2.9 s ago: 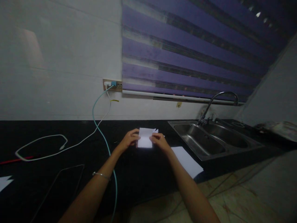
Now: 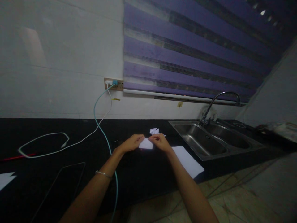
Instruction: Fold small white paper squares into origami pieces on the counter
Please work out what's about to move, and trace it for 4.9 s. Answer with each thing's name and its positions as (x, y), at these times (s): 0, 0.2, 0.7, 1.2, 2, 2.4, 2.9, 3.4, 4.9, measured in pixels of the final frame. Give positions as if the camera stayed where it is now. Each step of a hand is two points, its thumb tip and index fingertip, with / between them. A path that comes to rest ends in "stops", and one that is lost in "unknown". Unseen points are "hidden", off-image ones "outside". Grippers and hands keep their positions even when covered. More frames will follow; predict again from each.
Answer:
small white folded paper: (146, 144) (147, 143) (147, 141) (148, 138) (146, 141) (146, 141) (147, 137) (146, 135) (145, 138)
right hand: (149, 139)/(149, 143) (150, 139)/(149, 142) (151, 137)/(151, 140) (152, 135)/(152, 137) (151, 139)/(154, 142) (151, 139)/(153, 142) (151, 136)/(150, 134) (149, 138)/(148, 128) (151, 136)/(148, 132)

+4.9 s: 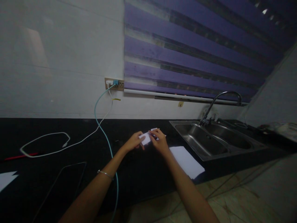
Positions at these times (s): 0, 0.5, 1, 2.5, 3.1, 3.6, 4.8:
left hand: (147, 136)/(145, 138) (144, 133)/(144, 134) (146, 134)/(144, 133) (146, 134)/(146, 134) (146, 133)/(146, 134) (145, 134)/(145, 132) (147, 134)/(145, 140)
right hand: (151, 135)/(148, 131) (149, 138)/(147, 136) (150, 137)/(148, 135) (151, 134)/(152, 134) (149, 138)/(149, 139) (148, 141)/(150, 145) (147, 139)/(149, 143)

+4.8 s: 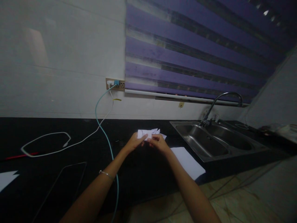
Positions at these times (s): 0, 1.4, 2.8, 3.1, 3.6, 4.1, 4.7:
left hand: (148, 135)/(145, 140) (144, 132)/(145, 133) (147, 133)/(144, 133) (146, 133)/(143, 129) (149, 136)/(148, 140) (145, 133)/(147, 144) (145, 132)/(145, 144)
right hand: (148, 139)/(150, 144) (152, 134)/(149, 134) (150, 137)/(152, 135) (150, 138)/(152, 136) (149, 138)/(154, 138) (149, 139)/(153, 139) (148, 139)/(151, 137)

